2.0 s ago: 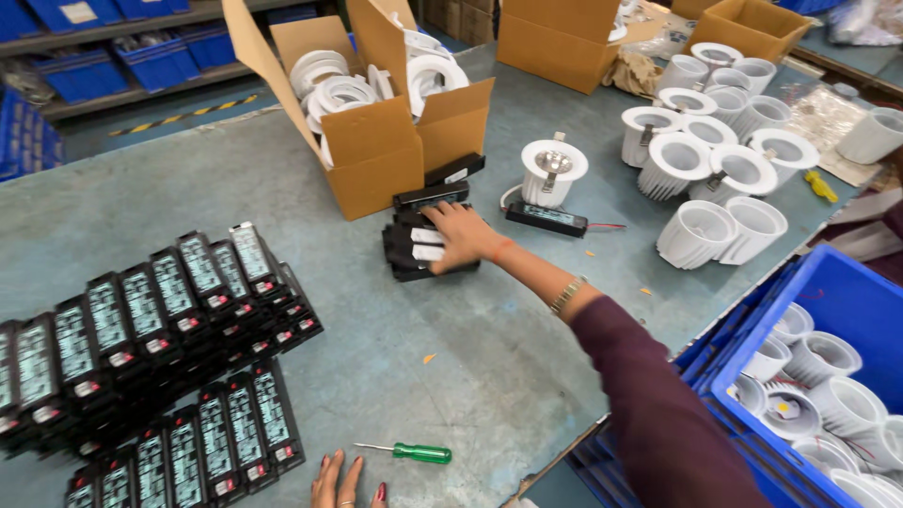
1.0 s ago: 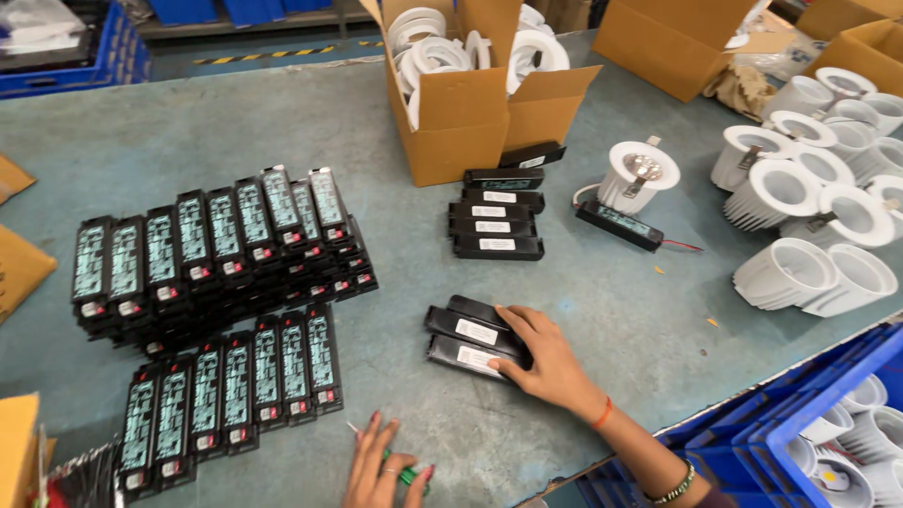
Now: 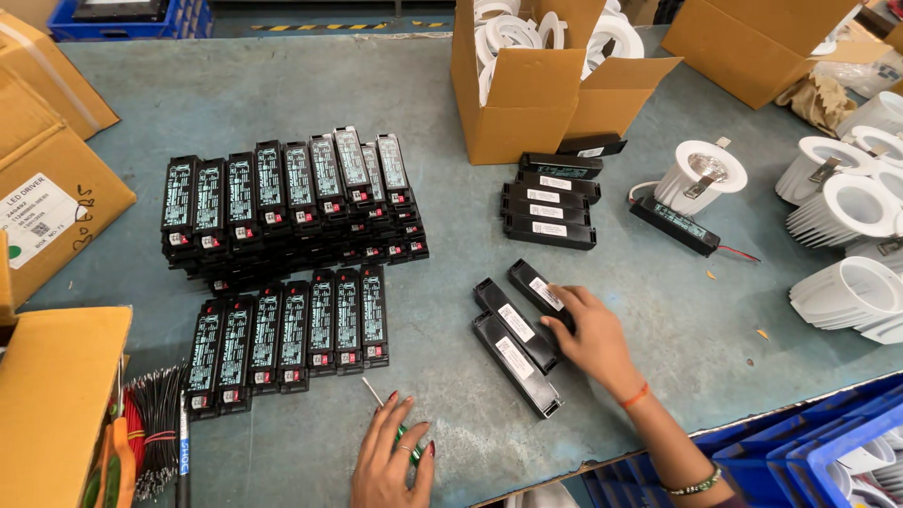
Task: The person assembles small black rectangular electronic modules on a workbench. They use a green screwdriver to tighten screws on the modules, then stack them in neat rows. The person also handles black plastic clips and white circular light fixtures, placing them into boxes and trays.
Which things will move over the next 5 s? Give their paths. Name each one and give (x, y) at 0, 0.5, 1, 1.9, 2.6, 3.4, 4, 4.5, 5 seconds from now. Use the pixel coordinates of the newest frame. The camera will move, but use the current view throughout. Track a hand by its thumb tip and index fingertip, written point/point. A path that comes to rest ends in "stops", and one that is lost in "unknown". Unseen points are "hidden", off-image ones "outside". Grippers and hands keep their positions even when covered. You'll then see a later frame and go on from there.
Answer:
black LED driver module: (516, 365) (510, 365) (592, 348) (577, 348) (531, 382) (480, 397) (484, 396) (479, 404) (478, 417)
black LED driver module: (515, 325) (505, 322) (554, 319) (537, 323) (510, 351) (471, 365) (470, 368) (469, 377) (467, 390)
black LED driver module: (545, 295) (518, 301) (528, 328) (510, 338) (488, 339) (462, 339) (453, 348) (452, 357) (454, 365)
black LED driver module: (549, 231) (549, 231) (549, 231) (549, 231) (549, 231) (549, 231) (550, 229) (547, 257) (549, 267)
black LED driver module: (545, 212) (545, 212) (545, 212) (545, 212) (545, 212) (545, 212) (545, 211) (547, 228) (544, 244)
black LED driver module: (543, 196) (543, 196) (543, 196) (543, 196) (543, 196) (543, 196) (543, 194) (547, 211) (542, 226)
left hand: (425, 451)/(423, 431) (422, 444)/(416, 425) (428, 444)/(420, 423) (433, 451)/(421, 426) (555, 429)/(463, 327) (501, 417)/(463, 317) (527, 399)/(468, 322) (520, 410)/(468, 333) (516, 419)/(467, 340)
right hand: (551, 314)/(554, 287) (489, 382)/(512, 278) (606, 344)/(542, 280) (595, 337)/(515, 295) (541, 394)/(505, 334) (504, 364)/(504, 315) (523, 212)/(544, 176) (522, 247)/(541, 205) (528, 283)/(516, 205)

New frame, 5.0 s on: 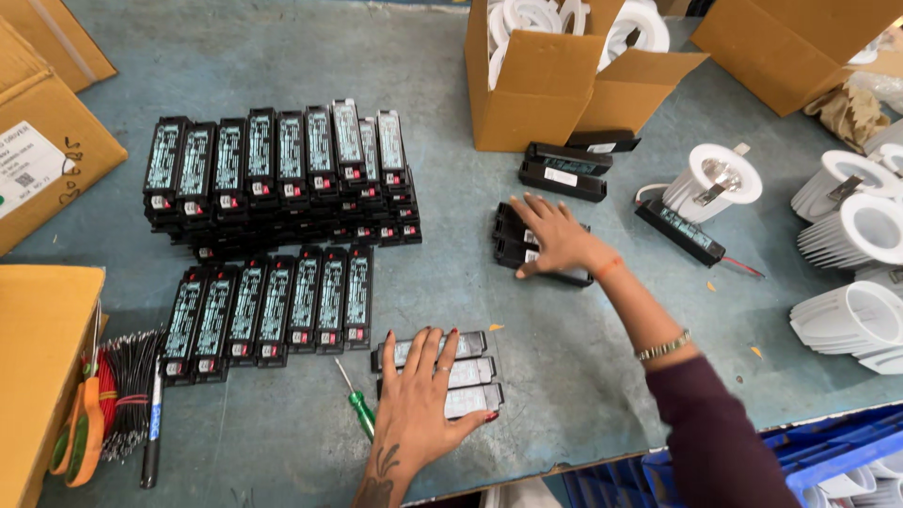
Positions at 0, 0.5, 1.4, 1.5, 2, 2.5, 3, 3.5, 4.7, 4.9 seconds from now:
black LED driver module: (451, 402) (451, 402) (451, 402) (451, 402) (451, 402) (451, 402) (451, 402) (450, 436) (462, 448) (462, 448)
black LED driver module: (442, 374) (442, 374) (442, 374) (442, 374) (442, 374) (442, 374) (442, 374) (442, 403) (453, 419) (453, 419)
black LED driver module: (429, 350) (429, 350) (429, 350) (429, 350) (429, 350) (429, 350) (429, 350) (429, 370) (443, 388) (443, 388)
black LED driver module: (542, 264) (534, 258) (513, 331) (513, 331) (497, 329) (487, 306) (479, 311) (467, 346) (462, 362) (462, 362)
black LED driver module: (539, 240) (521, 233) (503, 291) (503, 288) (502, 289) (495, 283) (481, 286) (463, 321) (454, 335) (454, 335)
black LED driver module: (539, 222) (521, 210) (513, 265) (516, 257) (514, 256) (514, 256) (483, 266) (457, 297) (444, 308) (444, 308)
left hand: (492, 416)/(449, 332) (486, 420)/(451, 332) (493, 431)/(455, 342) (494, 430)/(455, 342) (492, 431)/(454, 341) (488, 430)/(454, 342) (495, 431)/(455, 341) (499, 453)/(460, 348) (509, 341)/(471, 280) (511, 340)/(474, 282)
right hand: (519, 278)/(514, 198) (508, 258)/(499, 169) (536, 302)/(539, 263) (534, 293)/(538, 256) (503, 342)/(508, 319) (489, 329)/(493, 312) (467, 334)/(478, 262) (464, 352)/(451, 295) (525, 198)/(542, 155) (542, 173)/(569, 133)

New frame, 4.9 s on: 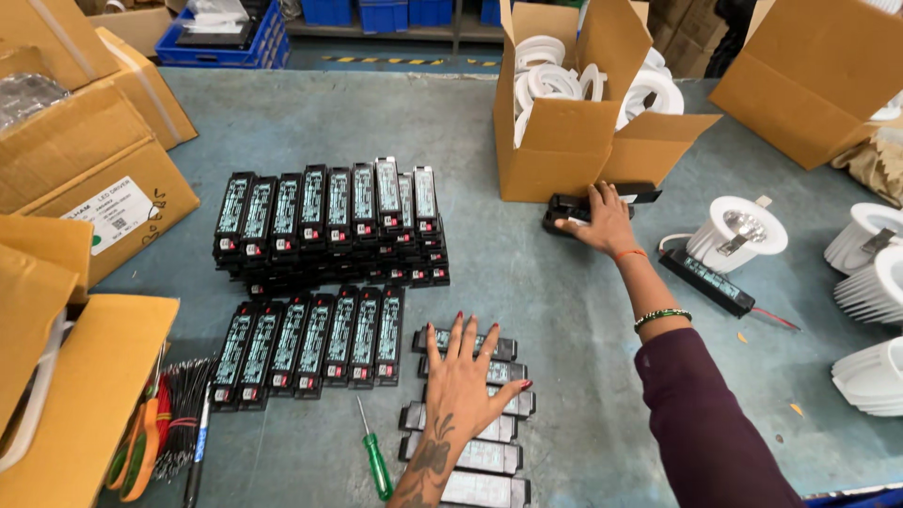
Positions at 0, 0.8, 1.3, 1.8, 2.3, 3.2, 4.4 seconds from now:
black LED driver module: (578, 226) (579, 242) (565, 284) (539, 310) (535, 348) (541, 346) (569, 316)
black LED driver module: (586, 207) (585, 224) (553, 260) (533, 281) (520, 320) (538, 318) (543, 325)
black LED driver module: (628, 193) (618, 227) (586, 259) (589, 272) (589, 272) (564, 266) (552, 277)
right hand: (564, 221)/(591, 184) (586, 227)/(591, 213) (577, 261)/(567, 241) (545, 296)/(550, 288) (526, 319)/(519, 304) (569, 282)/(572, 258) (588, 310)/(558, 322)

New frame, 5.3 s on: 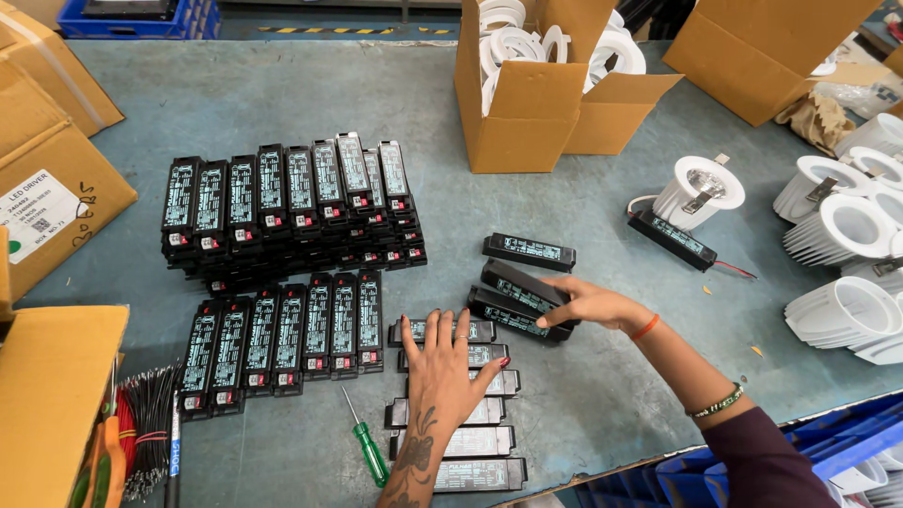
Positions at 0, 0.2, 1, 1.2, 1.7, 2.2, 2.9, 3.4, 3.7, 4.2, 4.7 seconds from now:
black LED driver module: (526, 289) (531, 287) (535, 277) (535, 276) (540, 275) (550, 282) (500, 267) (475, 289) (475, 290) (474, 298) (473, 300)
black LED driver module: (516, 316) (522, 313) (525, 306) (525, 306) (526, 285) (529, 276) (507, 296) (486, 314) (484, 315) (484, 323) (484, 324)
black LED driver module: (529, 251) (529, 251) (530, 250) (530, 251) (554, 264) (572, 280) (504, 251) (475, 271) (475, 272) (470, 280) (471, 280)
left hand: (504, 360)/(460, 313) (504, 360)/(461, 313) (504, 360)/(464, 315) (504, 361)/(463, 315) (507, 361)/(465, 316) (507, 362)/(465, 318) (501, 385)/(456, 319) (505, 383)/(456, 319) (491, 400)/(431, 339) (488, 406)/(433, 345) (558, 450)/(525, 371)
right hand: (541, 327)/(523, 299) (546, 316)/(531, 291) (554, 269)/(541, 247) (526, 278)/(535, 237) (523, 302)/(553, 241) (586, 283)/(514, 254) (491, 310)/(509, 241) (475, 320)/(472, 257) (473, 322)/(471, 257) (475, 330)/(468, 265) (475, 327)/(467, 267)

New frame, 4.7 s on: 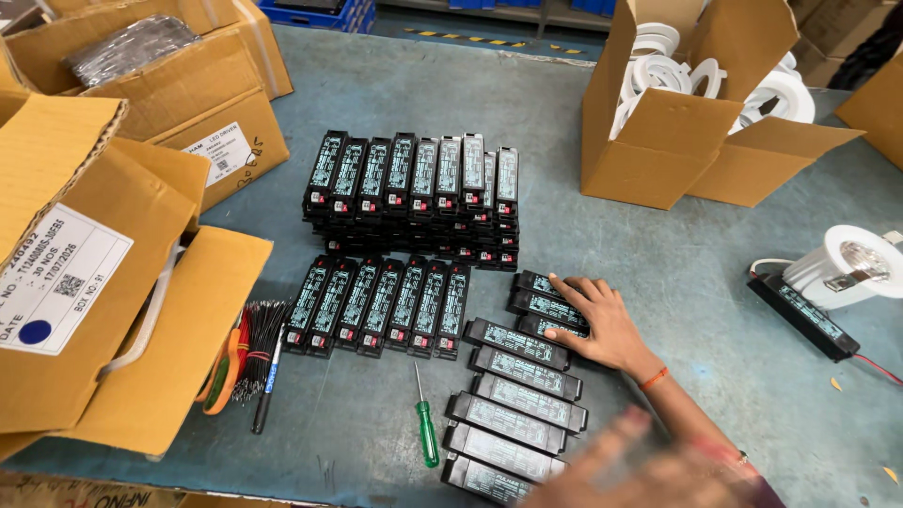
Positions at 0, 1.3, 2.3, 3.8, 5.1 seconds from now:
green screwdriver: (425, 421) (425, 421) (425, 421) (417, 413) (557, 468)
black LED driver module: (494, 484) (494, 484) (494, 484) (494, 484) (513, 479)
black LED driver module: (552, 309) (552, 306) (563, 312) (549, 309) (562, 290)
black LED driver module: (557, 333) (558, 332) (565, 336) (557, 334) (570, 314)
black LED driver module: (555, 288) (553, 285) (565, 289) (553, 287) (564, 271)
left hand: (605, 478)/(589, 390) (572, 497)/(567, 408) (557, 330)/(521, 278) (428, 386)/(402, 376) (503, 497)/(514, 425)
right hand: (547, 335)/(553, 276) (544, 329)/(550, 271) (569, 330)/(581, 284) (587, 313)/(590, 286) (523, 507)/(554, 446)

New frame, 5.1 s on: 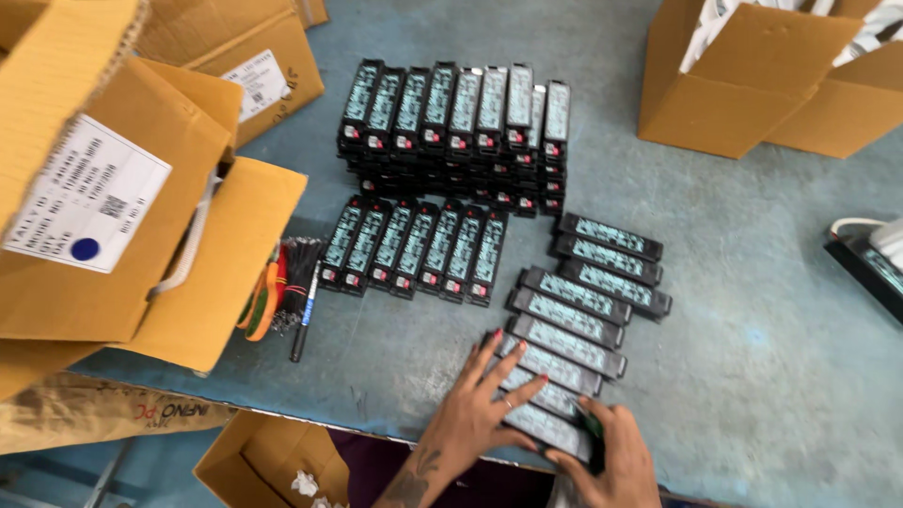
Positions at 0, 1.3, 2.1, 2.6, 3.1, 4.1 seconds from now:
green screwdriver: (590, 423) (659, 432) (678, 413) (666, 414) (646, 398) (664, 385)
black LED driver module: (543, 430) (533, 394) stops
black LED driver module: (543, 399) (543, 399) (543, 399) (532, 372) (524, 372) (543, 369)
small black plastic end cap: hidden (589, 415) (570, 409) hidden hidden (538, 334)
small black plastic end cap: hidden (602, 382) (602, 382) (602, 382) (593, 378) (559, 326)
left hand: (533, 447)/(547, 379) (602, 445)/(611, 377) (584, 407)/(592, 388) (585, 389)/(609, 371) (607, 417)/(597, 377) (535, 302)/(547, 313)
right hand: (551, 457)/(588, 401) (650, 455)/(625, 412) (694, 449)/(648, 397) (669, 439)/(630, 398) (648, 433)/(613, 389) (673, 409)/(635, 369)

